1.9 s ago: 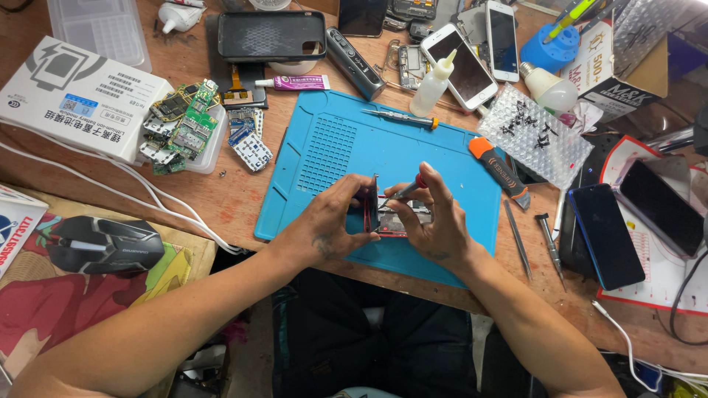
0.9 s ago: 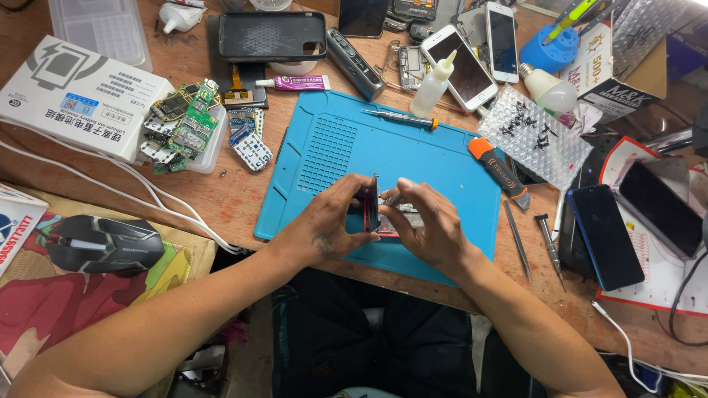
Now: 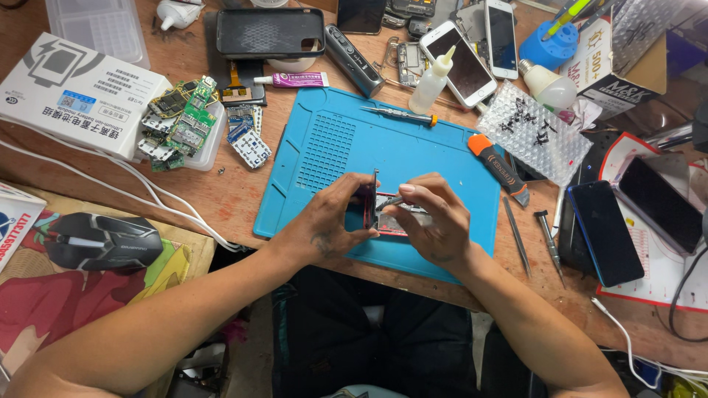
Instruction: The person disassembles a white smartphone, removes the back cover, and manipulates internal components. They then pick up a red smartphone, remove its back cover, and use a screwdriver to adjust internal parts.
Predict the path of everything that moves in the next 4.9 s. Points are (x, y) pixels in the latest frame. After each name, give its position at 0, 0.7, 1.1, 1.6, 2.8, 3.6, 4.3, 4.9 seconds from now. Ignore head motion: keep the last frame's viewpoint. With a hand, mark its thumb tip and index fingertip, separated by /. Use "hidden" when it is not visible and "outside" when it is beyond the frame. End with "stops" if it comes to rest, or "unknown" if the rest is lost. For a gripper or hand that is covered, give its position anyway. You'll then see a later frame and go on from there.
red-capped precision screwdriver: (392, 200) (393, 200) (396, 199) (400, 196) (404, 185) (399, 186) (400, 189) (404, 189)
right hand: (389, 211)/(403, 185) (396, 207)/(408, 179) (394, 212)/(409, 179) (404, 205)/(419, 173) (405, 196)/(420, 163) (392, 198)/(406, 164) (398, 196)/(412, 165) (395, 200)/(412, 164)

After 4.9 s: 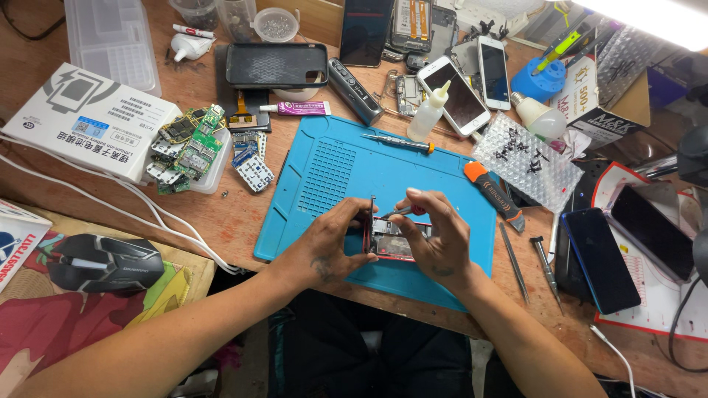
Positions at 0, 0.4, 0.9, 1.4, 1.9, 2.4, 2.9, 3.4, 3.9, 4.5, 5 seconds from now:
red-capped precision screwdriver: (403, 211) (401, 214) (402, 208) (417, 207) (412, 210) (412, 209) (411, 210) (412, 210) (409, 212) (406, 213) (405, 215)
right hand: (394, 222)/(410, 187) (395, 222)/(409, 191) (395, 224)/(413, 185) (412, 216)/(432, 182) (405, 219)/(420, 184) (406, 217)/(420, 185) (405, 219)/(419, 187) (403, 218)/(419, 187) (399, 220)/(413, 189) (405, 219)/(411, 191) (402, 226)/(409, 198)

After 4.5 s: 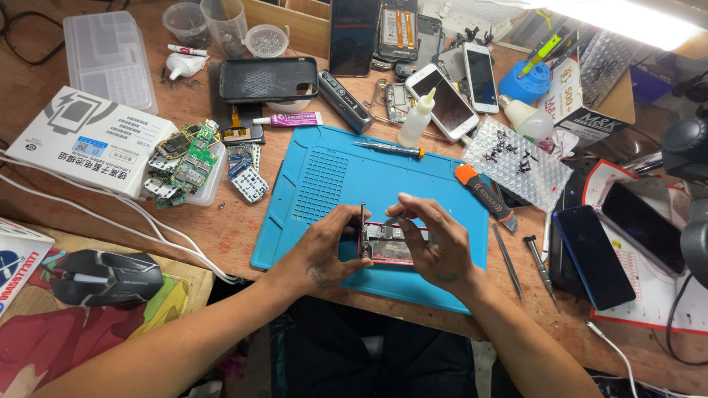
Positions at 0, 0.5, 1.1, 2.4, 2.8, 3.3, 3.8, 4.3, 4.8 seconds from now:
red-capped precision screwdriver: (397, 218) (396, 221) (399, 218) (422, 190) (436, 198) (421, 228) (407, 230) stops
right hand: (397, 224)/(401, 196) (394, 231)/(399, 203) (397, 227)/(404, 197) (427, 191)/(437, 180) (438, 207)/(439, 197) (425, 222)/(434, 209) (412, 226)/(419, 214) stops

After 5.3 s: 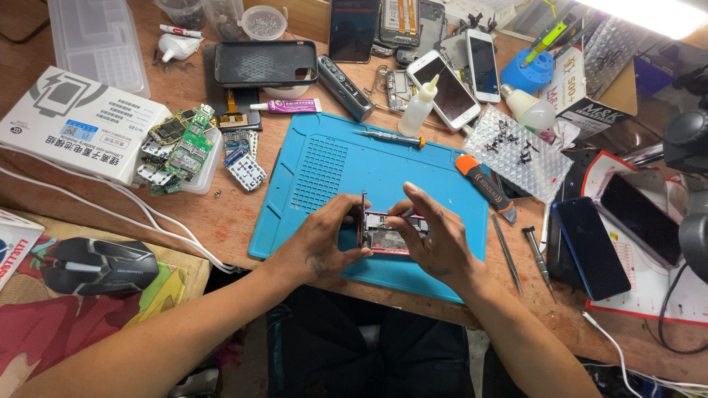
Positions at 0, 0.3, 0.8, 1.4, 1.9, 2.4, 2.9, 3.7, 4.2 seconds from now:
red-capped precision screwdriver: (397, 217) (388, 219) (394, 216) (396, 217) (398, 214) (411, 207) (438, 180) stops
right hand: (388, 223)/(406, 186) (387, 225)/(391, 201) (402, 221)/(403, 196) (404, 219)/(409, 190) (398, 223)/(408, 189) (410, 211)/(426, 180) (432, 185)/(437, 158) (373, 239)/(372, 212) (372, 233)/(369, 214)

